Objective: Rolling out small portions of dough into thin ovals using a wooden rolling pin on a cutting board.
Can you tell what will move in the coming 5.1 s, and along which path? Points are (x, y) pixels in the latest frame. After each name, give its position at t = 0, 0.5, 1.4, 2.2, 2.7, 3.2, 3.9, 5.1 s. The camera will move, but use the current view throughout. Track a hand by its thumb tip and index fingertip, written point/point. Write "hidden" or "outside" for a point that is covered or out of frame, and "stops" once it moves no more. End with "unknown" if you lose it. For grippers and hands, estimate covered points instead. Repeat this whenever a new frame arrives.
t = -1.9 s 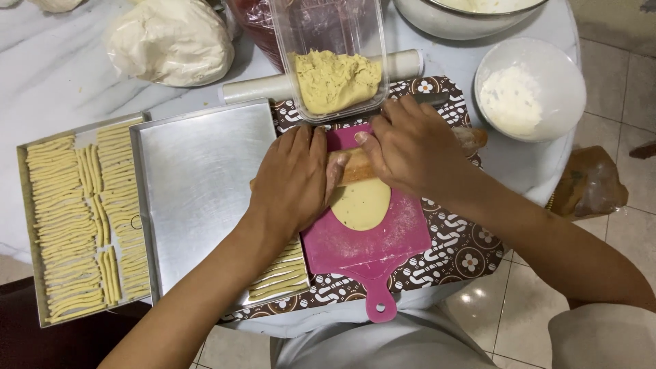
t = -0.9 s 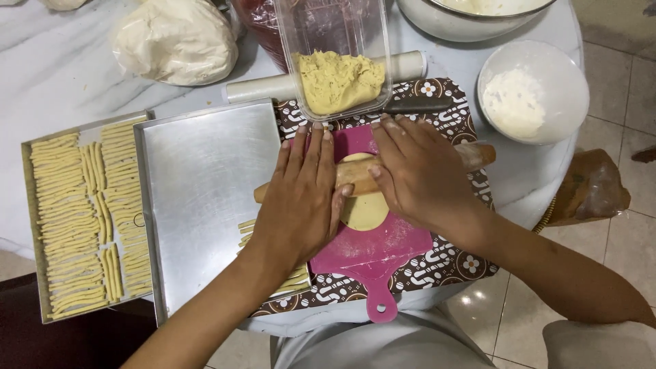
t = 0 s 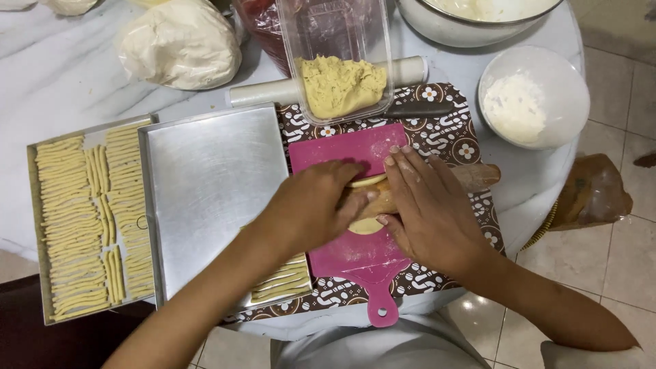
wooden rolling pin: (379, 198) (378, 198) (380, 196) (369, 162) (368, 163) (374, 180) (376, 184) (381, 192)
left hand: (371, 196)/(367, 166) (352, 176)/(356, 179) (356, 199)/(356, 172) (335, 167)/(325, 148) (336, 168)/(326, 150) (336, 204)/(337, 167) (352, 166)/(355, 175) (348, 159)/(348, 162)
right hand: (380, 211)/(388, 163) (375, 214)/(381, 179) (379, 217)/(384, 188) (354, 171)/(350, 116) (351, 174)/(349, 121) (406, 195)/(377, 171) (388, 199)/(380, 169) (385, 213)/(384, 187)

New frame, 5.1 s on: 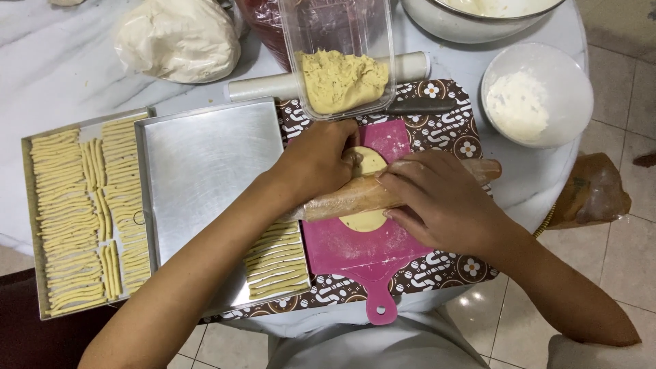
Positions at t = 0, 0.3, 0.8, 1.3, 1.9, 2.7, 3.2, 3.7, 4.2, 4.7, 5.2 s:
wooden rolling pin: (381, 191) (381, 196) (381, 215) (375, 188) (385, 216) (384, 227) (378, 154) (375, 152) (379, 168) (380, 174) (379, 174)
left hand: (348, 157)/(348, 159) (344, 159)/(347, 157) (349, 163)/(356, 143) (340, 176)/(349, 156) (353, 241)/(355, 197) (342, 254)/(346, 213) (335, 180)/(339, 136) (338, 176)/(336, 131) (338, 211)/(344, 166) (349, 225)/(348, 176) (355, 156)/(348, 168)
right hand: (385, 212)/(384, 186) (390, 206)/(367, 181) (395, 235)/(372, 218) (367, 193)/(356, 158) (406, 244)/(373, 221) (405, 231)/(405, 204) (405, 166)/(392, 131) (397, 163)/(385, 129) (420, 185)/(395, 169) (422, 197)/(397, 183) (383, 187)/(372, 158)

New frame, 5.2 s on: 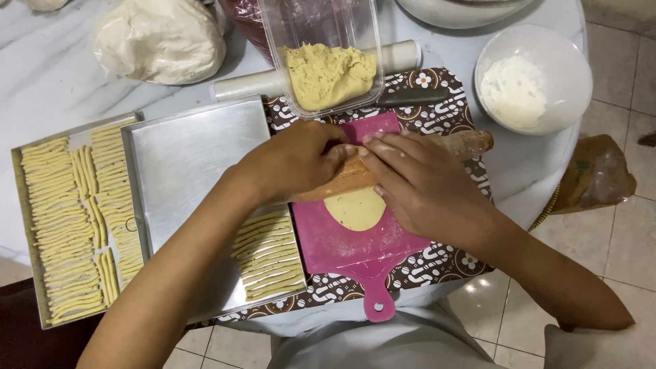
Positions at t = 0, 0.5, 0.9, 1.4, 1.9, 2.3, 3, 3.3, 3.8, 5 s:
wooden rolling pin: (371, 170) (373, 172) (373, 176) (373, 179) (373, 184) (376, 185) (377, 187) (379, 192) (382, 199) (385, 209)
left hand: (346, 152)/(340, 165) (334, 149)/(339, 161) (334, 151)/(341, 159) (343, 154)/(348, 157) (338, 153)/(346, 156) (345, 148)/(354, 143) (342, 210)/(342, 169) (344, 220)/(345, 176) (338, 228)/(349, 194) (328, 237)/(353, 212)
right hand: (376, 183)/(363, 154) (385, 187)/(357, 171) (385, 189)/(361, 177) (387, 191)/(364, 182) (375, 200)/(362, 189) (379, 208)/(365, 195) (397, 194)/(382, 169) (395, 197)/(385, 181) (398, 213)/(388, 201) (391, 223)/(394, 193)

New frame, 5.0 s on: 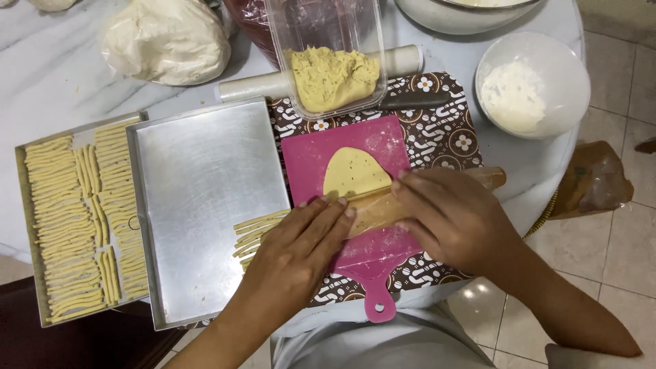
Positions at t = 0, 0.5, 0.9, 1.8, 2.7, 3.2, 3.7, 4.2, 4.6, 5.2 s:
wooden rolling pin: (385, 208) (389, 222) (394, 242) (419, 146) (431, 122) (435, 124) (438, 123) (408, 159) (380, 183) (386, 199)
flat oval piece of dough: (358, 189) (359, 188) (360, 188) (361, 186) (349, 147) (360, 148) (360, 167) (359, 192) stops
left hand: (328, 236)/(354, 210) (334, 252)/(350, 230) (301, 225)/(321, 206) (361, 219)/(380, 203) (335, 141)/(337, 144) (346, 135)/(347, 150) (351, 195)/(366, 184) (373, 272)/(372, 250) (322, 226)/(323, 198) (336, 228)/(331, 188)
right hand: (392, 222)/(395, 192) (396, 236)/(397, 201) (414, 245)/(413, 218) (442, 189)/(460, 143) (455, 177)/(483, 124) (458, 176)/(485, 128) (462, 177)/(491, 127) (433, 195)/(442, 150) (403, 200)/(393, 163) (396, 213)/(395, 189)

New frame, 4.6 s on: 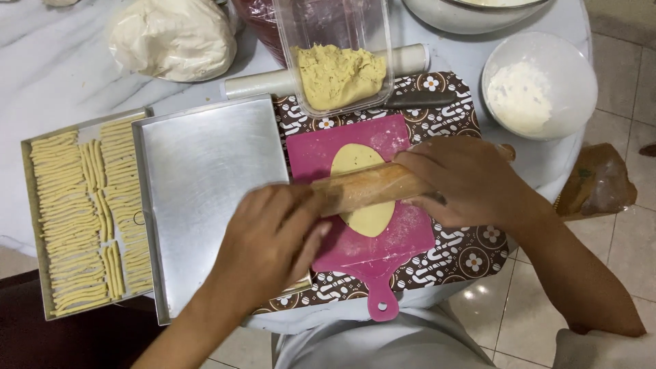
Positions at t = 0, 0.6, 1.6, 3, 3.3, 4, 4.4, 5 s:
wooden rolling pin: (385, 183) (390, 199) (397, 233) (380, 165) (380, 169) (382, 170) (381, 172) (384, 181)
left hand: (328, 226)/(329, 198) (341, 228)/(336, 188) (359, 260)/(355, 210) (330, 196)/(337, 160) (333, 206)/(340, 169) (349, 151)/(357, 156) (341, 147)/(346, 154) (346, 152)/(352, 155)
right hand: (407, 201)/(398, 164) (400, 214)/(400, 190) (410, 240)/(408, 212) (392, 178)/(385, 147) (383, 189)/(381, 157) (378, 191)/(365, 160) (376, 190)/(367, 166) (378, 200)/(371, 168)

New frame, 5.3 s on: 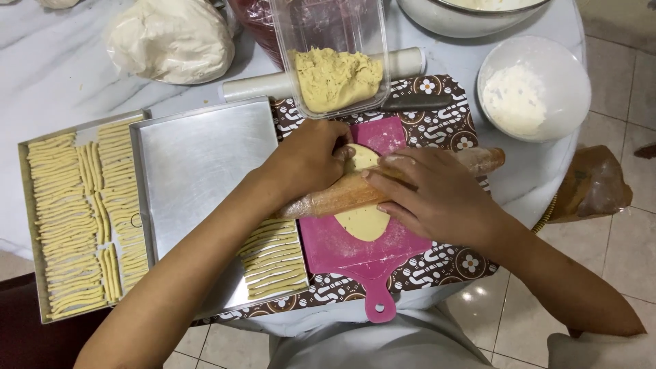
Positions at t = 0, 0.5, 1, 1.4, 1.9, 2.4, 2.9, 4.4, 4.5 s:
wooden rolling pin: (383, 186) (385, 186) (386, 189) (390, 197) (395, 216) (396, 230) (400, 238) (394, 202) (396, 205)
left hand: (343, 154)/(349, 155) (350, 177)/(368, 165) (352, 204)/(357, 177) (350, 222)/(357, 185) (349, 252)/(358, 204) (353, 263)/(357, 215) (320, 244)/(331, 209) (327, 245)/(334, 205) (330, 250)/(336, 211)
right hand: (378, 204)/(366, 177) (381, 209)/(368, 186) (380, 209)/(372, 175) (385, 220)/(377, 192) (393, 239)/(384, 229) (399, 237)/(394, 212) (419, 255)/(414, 218) (401, 209)/(384, 197) (400, 217)/(386, 204)

